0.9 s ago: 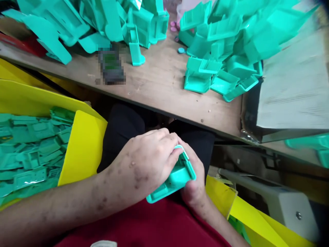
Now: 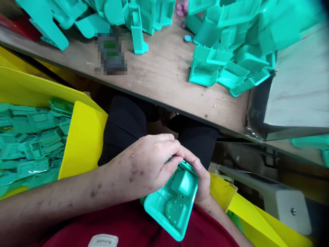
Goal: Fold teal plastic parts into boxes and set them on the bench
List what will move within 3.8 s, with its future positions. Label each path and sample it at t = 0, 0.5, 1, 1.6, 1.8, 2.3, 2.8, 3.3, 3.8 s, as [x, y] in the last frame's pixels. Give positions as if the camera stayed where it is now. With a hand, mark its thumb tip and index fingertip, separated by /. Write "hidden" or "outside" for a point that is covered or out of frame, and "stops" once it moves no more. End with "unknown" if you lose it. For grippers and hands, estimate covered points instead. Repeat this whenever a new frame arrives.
teal plastic box: [172, 198] [189, 165] [198, 160] [201, 157] [214, 170] [217, 165] [184, 134] [192, 147] [206, 166]
left hand: [180, 156]/[182, 162] [190, 178]/[190, 140] [184, 178]/[186, 131] [188, 174]/[186, 130] [196, 192]/[198, 136] [190, 166]/[195, 133] [182, 163]/[173, 124] [189, 173]/[179, 154] [199, 184]/[189, 165]
right hand: [192, 156]/[167, 159] [210, 152]/[188, 143] [253, 150]/[216, 138] [278, 151]/[208, 119] [280, 142]/[218, 116] [256, 130]/[215, 126] [208, 121]/[195, 132] [226, 141]/[203, 133] [253, 177]/[225, 157]

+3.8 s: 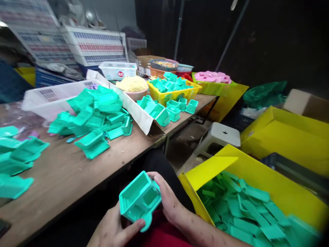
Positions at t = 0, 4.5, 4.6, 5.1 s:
teal plastic box: [140, 200] [33, 202] [33, 202] [50, 195]
right hand: [156, 173]/[145, 177] [90, 176]/[93, 173] [90, 176]/[94, 173] [72, 202]/[68, 197]

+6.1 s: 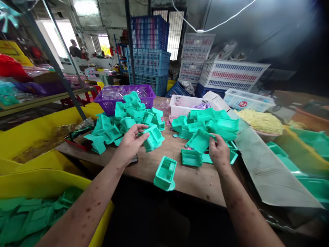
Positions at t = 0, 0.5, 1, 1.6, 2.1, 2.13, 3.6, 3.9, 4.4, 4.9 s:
teal plastic half-shell with rounded lobe: [153, 138] [184, 159] [188, 193] [199, 188] [206, 205] [206, 204] [210, 224] [208, 213] [207, 217] [213, 204]
teal plastic shallow half-shell: [200, 141] [202, 175] [195, 231] [222, 194] [229, 197] [229, 195] [235, 221] [235, 215] [231, 213] [233, 204]
left hand: [150, 133]/[147, 128] [173, 155]/[172, 146] [181, 174]/[182, 172] [192, 196]/[192, 175] outside/[202, 181] outside/[202, 181] outside/[198, 180] outside/[195, 179] outside/[194, 180] outside/[200, 174]
right hand: [209, 137]/[207, 136] [207, 167]/[208, 162] [210, 184]/[173, 195] [231, 204]/[221, 167] [248, 190]/[204, 166] [248, 190]/[204, 166] [259, 206]/[214, 172] [264, 230]/[227, 174] [257, 221]/[221, 172] [256, 209]/[223, 171]

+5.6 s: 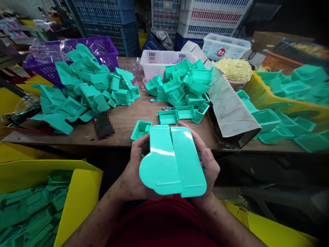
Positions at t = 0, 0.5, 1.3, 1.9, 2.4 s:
teal plastic half-shell with rounded lobe: [159, 162] [153, 180] [180, 177] [189, 162] [183, 159]
teal plastic shallow half-shell: [188, 161] [191, 181] [225, 178] [222, 167] [208, 154]
left hand: [176, 200]/[152, 134] [179, 221]/[141, 145] [193, 225]/[169, 140] [191, 199]/[186, 137] [185, 195]/[168, 129]
right hand: [208, 146]/[181, 125] [227, 202]/[178, 137] [262, 202]/[211, 132] [251, 180]/[220, 132] [219, 151]/[190, 132]

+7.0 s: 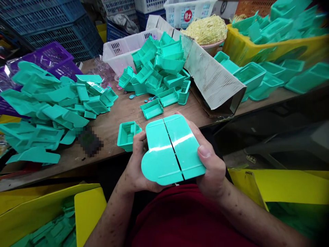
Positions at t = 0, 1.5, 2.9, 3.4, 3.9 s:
teal plastic half-shell with rounded lobe: [159, 154] [161, 165] [163, 160] [157, 151] [165, 160]
teal plastic shallow half-shell: [185, 146] [156, 138] [153, 133] [154, 136] [167, 139]
right hand: [192, 146]/[174, 116] [158, 176]/[164, 137] unknown

